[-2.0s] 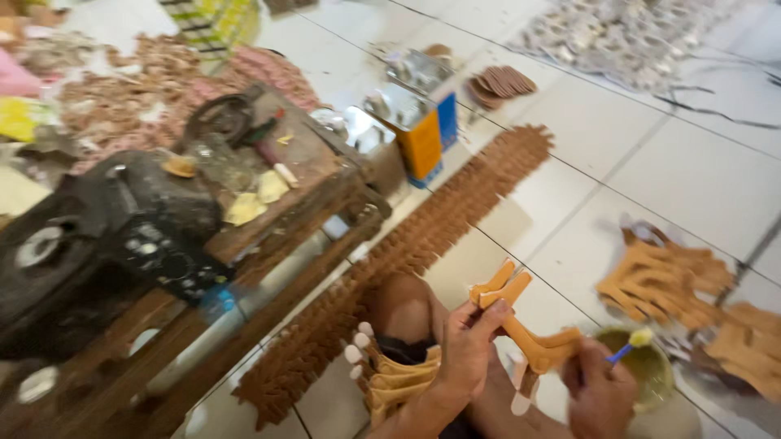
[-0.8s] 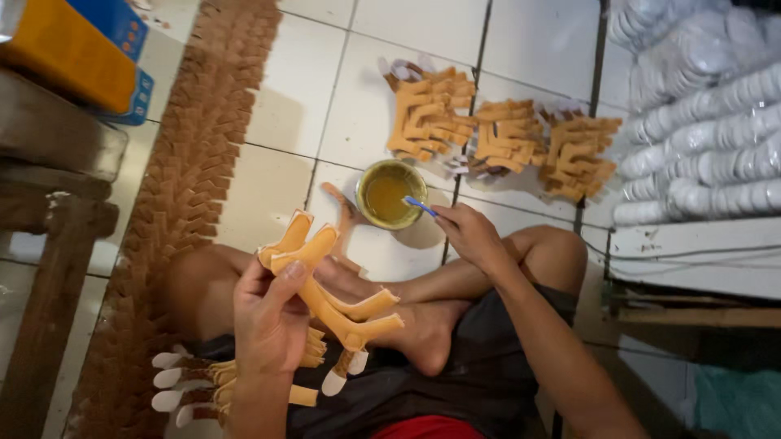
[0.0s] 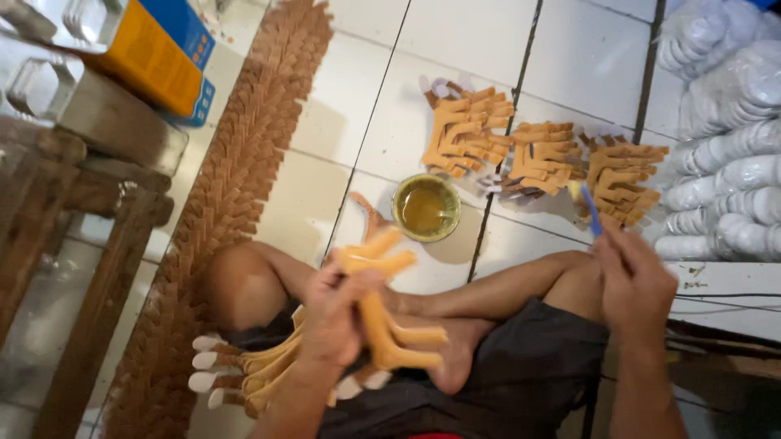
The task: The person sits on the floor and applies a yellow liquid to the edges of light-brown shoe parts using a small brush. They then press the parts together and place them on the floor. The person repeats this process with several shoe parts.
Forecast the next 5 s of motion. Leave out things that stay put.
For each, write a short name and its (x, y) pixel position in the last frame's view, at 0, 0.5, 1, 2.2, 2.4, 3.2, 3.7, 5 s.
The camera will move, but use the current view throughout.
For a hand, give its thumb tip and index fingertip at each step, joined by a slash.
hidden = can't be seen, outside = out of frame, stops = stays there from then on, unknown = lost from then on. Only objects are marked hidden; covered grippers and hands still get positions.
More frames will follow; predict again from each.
blue toothbrush: (591, 212) (455, 245) (484, 239) (479, 271) (478, 262) (462, 257) (469, 256) (512, 232)
pair of light-brown sandal uppers: (378, 311) (401, 310) (396, 304) (405, 275) (399, 269) (372, 270) (373, 270) (404, 247)
left hand: (368, 274)/(369, 265) (404, 283)/(408, 260) (391, 271)/(395, 253) (400, 247)/(394, 212) (440, 290)/(436, 257) (422, 295)/(423, 270) (422, 283)/(419, 256) (412, 280)/(418, 225)
right hand: (597, 248)/(595, 234) (477, 272)/(471, 249) (505, 264)/(499, 244) (455, 287)/(454, 280) (452, 280)/(449, 273) (491, 279)/(483, 259) (452, 283)/(451, 273) (479, 263)/(475, 260)

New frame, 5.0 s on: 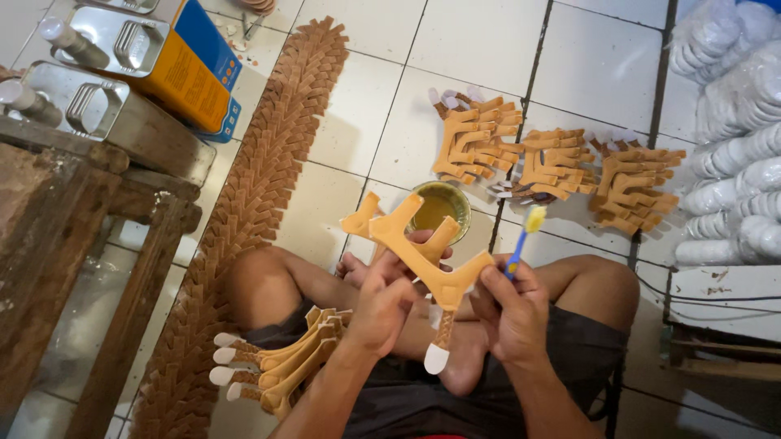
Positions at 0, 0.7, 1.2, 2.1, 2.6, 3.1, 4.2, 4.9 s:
blue toothbrush: (522, 243) (499, 246) (464, 265) (475, 237) (559, 210) (540, 211) stops
pair of light-brown sandal uppers: (415, 256) (404, 259) (373, 256) (369, 253) (364, 156) (396, 111) stops
single light-brown sandal upper: (389, 223) (389, 223) (389, 223) (389, 223) (389, 223) (389, 223) (392, 225) (374, 253)
left hand: (422, 287)/(429, 235) (438, 287)/(433, 252) (408, 280)/(395, 254) (401, 281)/(390, 255) (373, 175)/(375, 175) (401, 125)/(399, 112) (389, 236)/(372, 231) (338, 295)/(357, 259)
right hand: (489, 272)/(486, 270) (473, 270)/(469, 270) (484, 291)/(476, 266) (492, 266)/(490, 247) (558, 232)/(552, 221) (542, 232)/(540, 222) (538, 227)/(532, 218) (540, 228)/(531, 226)

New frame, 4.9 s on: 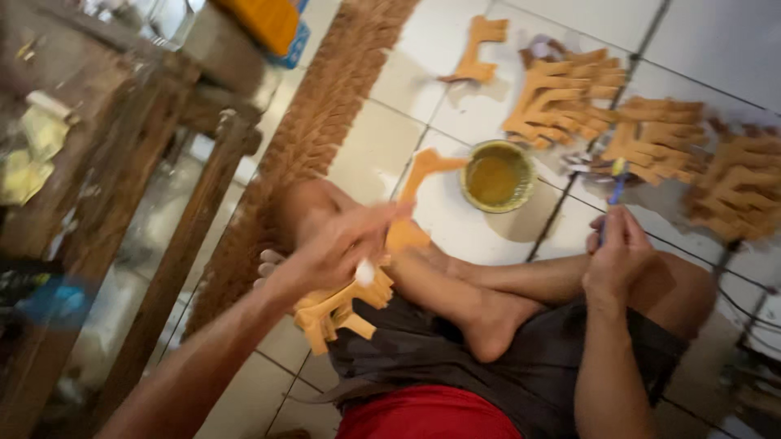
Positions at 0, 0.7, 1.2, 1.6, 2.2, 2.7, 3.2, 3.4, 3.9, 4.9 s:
blue toothbrush: (617, 187) (610, 195) (604, 203) (518, 267) (545, 258) (567, 254) (495, 178) (514, 182) (563, 241) (527, 230)
pair of light-brown sandal uppers: hidden (335, 296) (311, 336) (437, 227) (459, 217) (469, 234) (404, 232) (387, 236) (465, 279) (468, 267)
left hand: (371, 243)/(397, 209) (330, 323)/(338, 294) (315, 340)/(328, 341) (444, 220)/(450, 209) (440, 200)/(453, 197) (455, 207)/(465, 199) (392, 216)/(397, 196) (375, 210)/(382, 185) (473, 247)/(486, 213) (470, 237)/(478, 200)
right hand: (616, 210)/(605, 207) (612, 211)/(602, 201) (599, 216)/(588, 210) (489, 272)/(502, 248) (517, 243)/(527, 236) (521, 255)/(521, 255) (510, 192)/(508, 184) (537, 204)/(532, 191) (584, 278)/(590, 254) (550, 267)/(546, 247)

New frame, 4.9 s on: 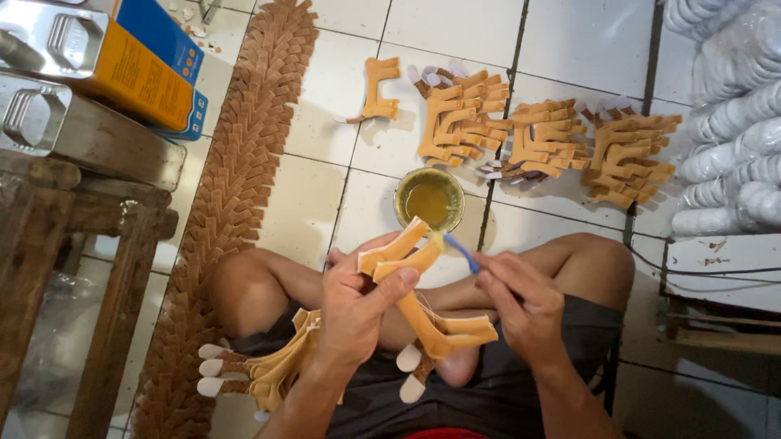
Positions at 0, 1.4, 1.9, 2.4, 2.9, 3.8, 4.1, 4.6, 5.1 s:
blue toothbrush: (460, 250) (434, 206) (564, 207) (466, 253) (462, 231) (462, 269) (478, 258) (466, 268) (473, 280)
pair of light-brown sandal uppers: (415, 302) (324, 262) (304, 263) (360, 255) (367, 266) (359, 263) (355, 262) stops
left hand: (409, 273)/(407, 235) (352, 267)/(355, 251) (346, 269)/(344, 244) (408, 281)/(407, 250) (415, 302)/(418, 269) (409, 289)/(409, 253) (407, 284)/(402, 246) stops
right hand: (488, 279)/(480, 261) (450, 214)/(447, 207) (571, 219)/(572, 211) (491, 274)/(484, 254) (495, 260)/(488, 236) (498, 289)/(492, 267) (508, 279)/(499, 259) (493, 290)/(492, 267) (504, 302)/(491, 290)

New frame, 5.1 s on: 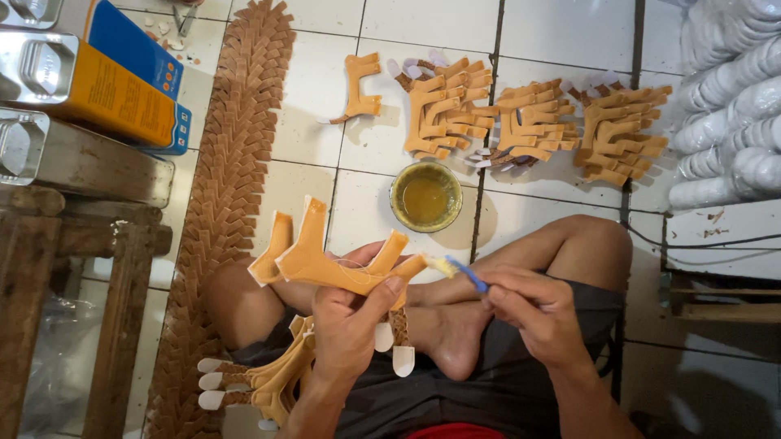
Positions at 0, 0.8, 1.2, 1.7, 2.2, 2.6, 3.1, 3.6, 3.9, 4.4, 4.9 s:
blue toothbrush: (464, 272) (631, 230) (445, 243) (516, 178) (521, 177) (513, 181) (509, 185) (508, 186) (508, 182) stops
pair of light-brown sandal uppers: (336, 267) (329, 257) (328, 250) (316, 221) (339, 106) (353, 112) (353, 118) (356, 123) (358, 117) stops
left hand: (395, 280)/(390, 245) (380, 273)/(373, 240) (372, 259)/(366, 237) (337, 238)/(342, 221) (333, 116)/(334, 104) (342, 112)/(348, 97) (344, 119)/(347, 107) (348, 121)/(348, 110) (355, 113)/(339, 80) (290, 294)/(271, 273) (298, 368)/(286, 350)
right hand: (495, 292)/(482, 281) (628, 254)/(615, 244) (469, 264)/(462, 243) (529, 202)/(531, 188) (528, 201)/(527, 189) (521, 204)/(521, 192) (517, 205)/(516, 194) (517, 205)/(516, 194) (518, 203)/(516, 193) (522, 199)/(518, 189) (521, 195)/(516, 188)

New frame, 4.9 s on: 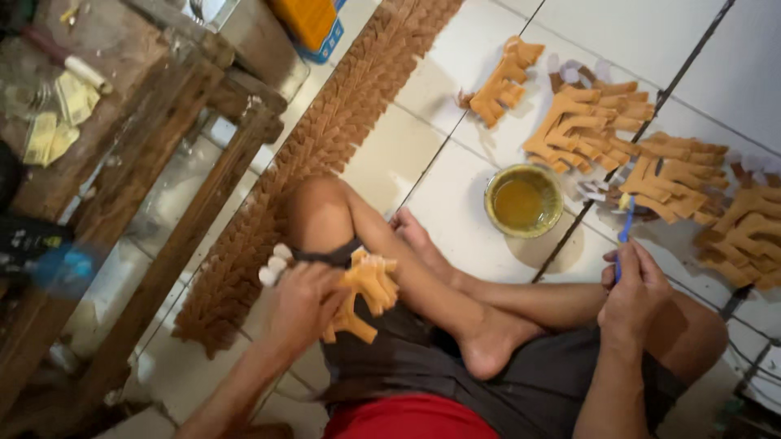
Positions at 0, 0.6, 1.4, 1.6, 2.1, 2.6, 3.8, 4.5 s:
blue toothbrush: (626, 228) (586, 255) (536, 243) (538, 250) (552, 263) (544, 269) (519, 258) (512, 282)
pair of light-brown sandal uppers: (351, 284) (325, 236) (452, 230) (452, 234) (454, 245) (451, 254) (439, 271) (428, 249)
left hand: (345, 296)/(341, 276) (341, 233)/(347, 221) (471, 231)/(459, 222) (465, 230)/(461, 221) (490, 278)/(501, 259) (477, 289)/(490, 275) (471, 305)/(486, 289) (459, 273)/(472, 260)
right hand: (627, 246)/(623, 238) (596, 248)/(597, 238) (499, 262)/(503, 265) (501, 266)/(504, 266) (508, 274)/(511, 269) (512, 278)/(516, 271) (479, 286)/(493, 287) (529, 314)/(524, 293)

